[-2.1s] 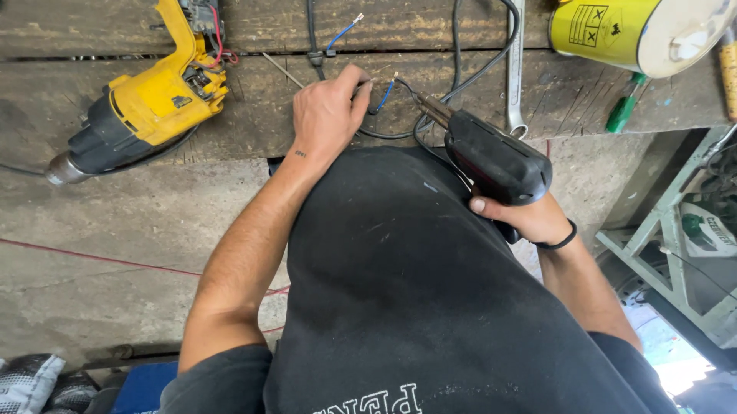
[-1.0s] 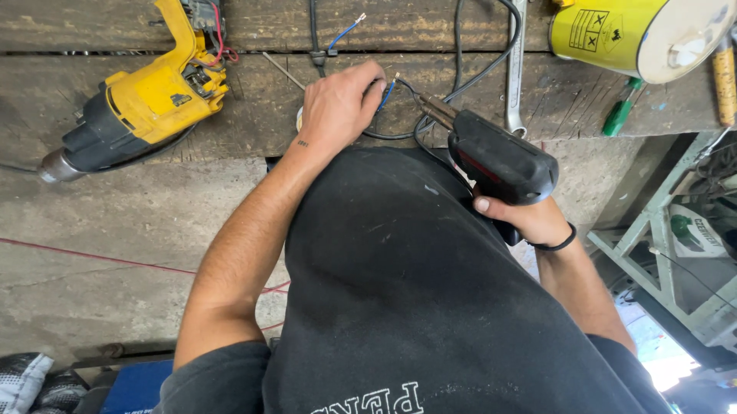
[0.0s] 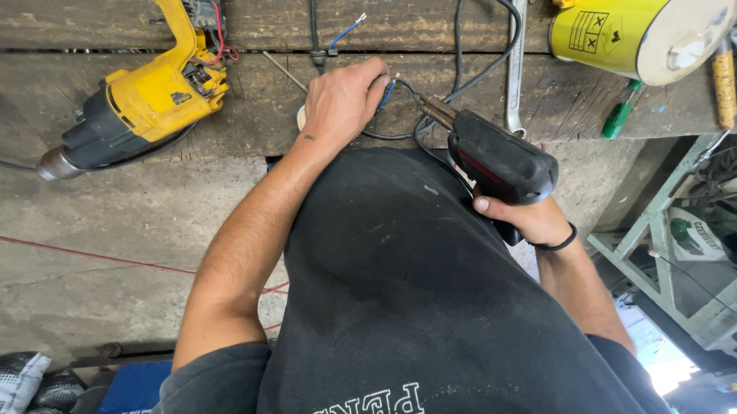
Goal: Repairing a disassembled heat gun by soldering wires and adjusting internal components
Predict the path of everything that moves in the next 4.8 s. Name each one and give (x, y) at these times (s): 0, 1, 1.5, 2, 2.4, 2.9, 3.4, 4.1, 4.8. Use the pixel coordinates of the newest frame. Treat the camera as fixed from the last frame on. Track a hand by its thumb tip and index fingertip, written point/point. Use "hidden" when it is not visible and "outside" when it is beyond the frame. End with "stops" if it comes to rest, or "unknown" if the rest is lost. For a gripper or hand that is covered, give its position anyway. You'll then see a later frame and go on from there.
black soldering gun: (502, 159) (508, 153) (517, 144) stops
right hand: (478, 206)/(481, 176) (483, 202)/(482, 168) (497, 190)/(482, 168) stops

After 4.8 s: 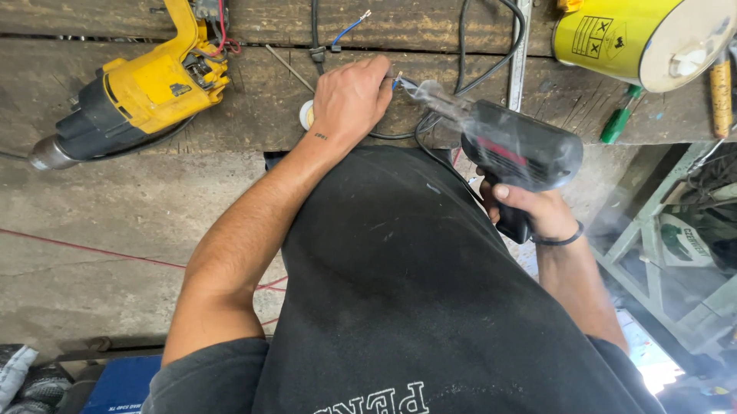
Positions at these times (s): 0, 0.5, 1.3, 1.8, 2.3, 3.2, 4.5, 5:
black soldering gun: (521, 145) (520, 146) (550, 162) (497, 179) (376, 184) (484, 179) (542, 61) outside
small white solder spool: (307, 115) (307, 115) (283, 129) (268, 138) outside outside hidden outside
left hand: (387, 83)/(376, 80) (387, 80)/(376, 80) (373, 100)/(377, 79) (279, 139)/(267, 113) outside outside unknown
right hand: (499, 192)/(481, 173) (497, 191)/(482, 173) (529, 208)/(499, 179) (479, 198)/(487, 153) (364, 201)/(396, 176) (480, 211)/(559, 194) (551, 71)/(593, 15) outside

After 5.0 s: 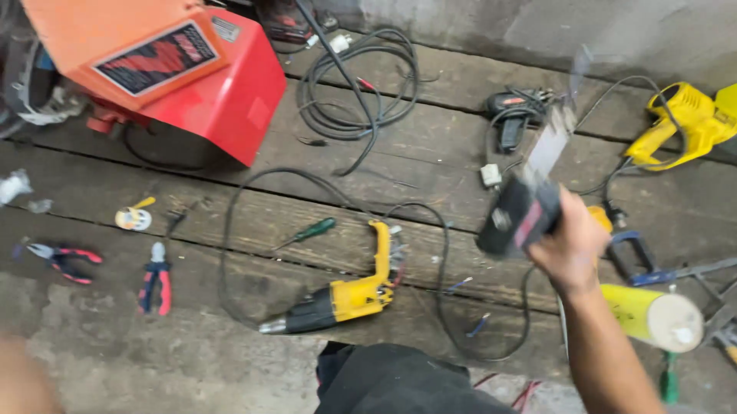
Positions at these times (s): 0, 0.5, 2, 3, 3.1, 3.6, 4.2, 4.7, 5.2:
black soldering gun: (521, 213) (364, 108) hidden hidden hidden hidden hidden hidden hidden
disassembled yellow and black power tool: (349, 301) (349, 301) (361, 303) (366, 307) (365, 306) (362, 310) (351, 305) stops
short blue wire with terminal: (478, 325) (478, 325) (478, 325) (483, 326) (481, 326) (468, 328) (389, 339) (394, 337) (399, 335)
power plug on black cord: (394, 66) (296, 169) hidden hidden hidden hidden hidden hidden hidden
left hand: (70, 196)/(48, 170) (298, 213)/(305, 183) (369, 329)/(364, 282) (368, 330)/(373, 285) (367, 330)/(371, 284) (367, 334)/(366, 288) (385, 340)/(386, 329) (383, 328)/(384, 318) (395, 338)/(394, 326)
right hand: (521, 221)/(543, 200) (362, 133)/(387, 100) (461, 358)/(459, 350) (480, 341)/(484, 338) (485, 344)/(484, 334) (471, 331)/(472, 325) (394, 340)/(398, 333) (400, 329)/(405, 324) (401, 335)/(410, 331)

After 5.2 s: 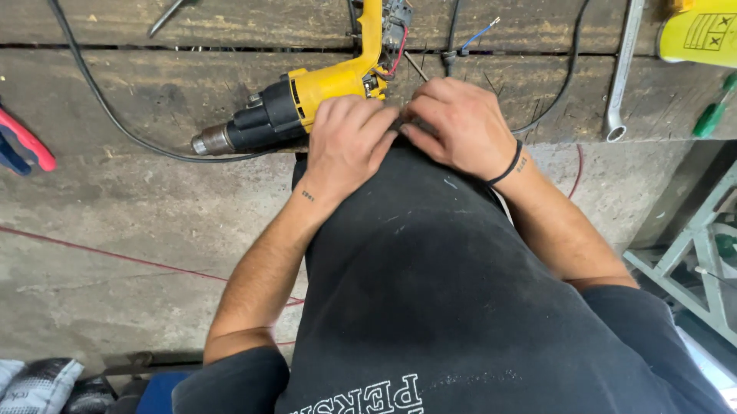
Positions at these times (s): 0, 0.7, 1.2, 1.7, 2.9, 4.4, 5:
disassembled yellow and black power tool: (316, 92) (301, 107) (250, 143) (225, 154) (416, 116) (326, 114) (329, 112)
short blue wire with terminal: (398, 124) (293, 182) (180, 224) (139, 188) (506, 157) (330, 84) (327, 76)
long bright green screwdriver: (713, 114) (713, 114) (713, 114) (713, 114) (713, 114) (490, 116) (482, 92)
left hand: (394, 130)/(390, 114) (291, 160)/(291, 146) (183, 203)/(172, 189) (143, 168)/(131, 154) (492, 150)/(495, 139) (305, 86)/(301, 71) (309, 85)/(309, 69)
right hand: (403, 124)/(415, 116) (341, 80)/(343, 60) (213, 122)/(206, 101) (195, 112)/(194, 86) (671, 104)/(673, 101) (497, 124)/(502, 113) (484, 97)/(485, 85)

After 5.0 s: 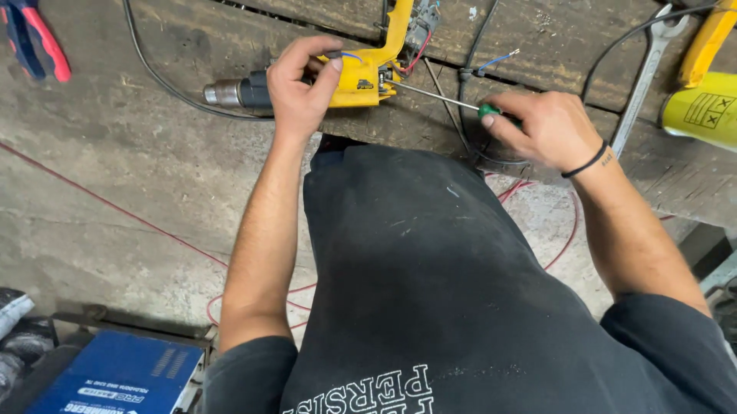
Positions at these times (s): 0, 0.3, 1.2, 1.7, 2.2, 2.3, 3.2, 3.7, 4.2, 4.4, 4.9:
disassembled yellow and black power tool: (343, 83) (342, 82) (343, 81) (346, 62) (346, 62) (346, 62) (354, 77) (356, 78) (359, 76) stops
short blue wire with terminal: (351, 55) (335, 60) (341, 50) (357, 136) (382, 89) (395, 81) (402, 87) (398, 98) (401, 92) stops
long bright green screwdriver: (489, 113) (486, 102) (471, 103) stops
left hand: (333, 60)/(337, 45) (326, 58)/(331, 43) (329, 51)/(334, 36) (357, 117)/(353, 92) (369, 87)/(369, 76) (381, 83)/(376, 68) (383, 84)/(381, 77) (380, 89)/(377, 82) (381, 87)/(383, 79) (372, 85)/(377, 76) (375, 104)/(383, 77)
right hand: (490, 118)/(494, 109) (484, 109)/(502, 110) (459, 110)/(489, 113) (459, 112)/(484, 110) (458, 106)/(489, 110) stops

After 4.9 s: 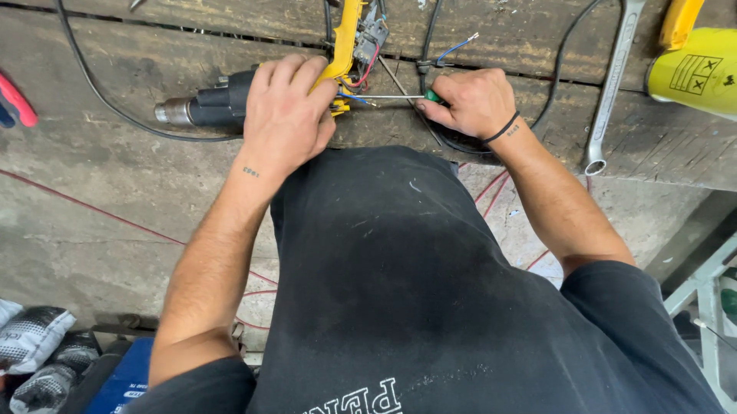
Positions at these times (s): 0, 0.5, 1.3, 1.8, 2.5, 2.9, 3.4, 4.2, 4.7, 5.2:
disassembled yellow and black power tool: (293, 95) (299, 92) (301, 87) (299, 82) (296, 80) (297, 79) (274, 86) (274, 88) (266, 88) (268, 91)
short blue wire with terminal: (358, 100) (358, 100) (358, 100) (358, 100) (358, 100) (358, 100) (358, 100) (335, 95) (339, 96) (344, 98)
long bright green screwdriver: (433, 97) (433, 96) (454, 112) (483, 89) (491, 81) (500, 79) (461, 106) stops
left hand: (325, 115)/(327, 88) (317, 93)/(321, 77) (325, 95)/(323, 74) (322, 93)/(328, 68) (323, 92)/(332, 65) (323, 96)/(329, 58) (321, 114)/(306, 62) (319, 124)/(313, 61) (312, 109)/(311, 64) (313, 110)/(312, 65)
right hand: (420, 101)/(454, 99) (420, 100)/(454, 99) (442, 115)/(475, 122) (473, 89)/(500, 105) (480, 80)/(503, 96) (487, 76)/(509, 81) (413, 86)/(419, 76) (328, 92)/(332, 84) (332, 94)/(335, 90) (333, 95)/(339, 92)

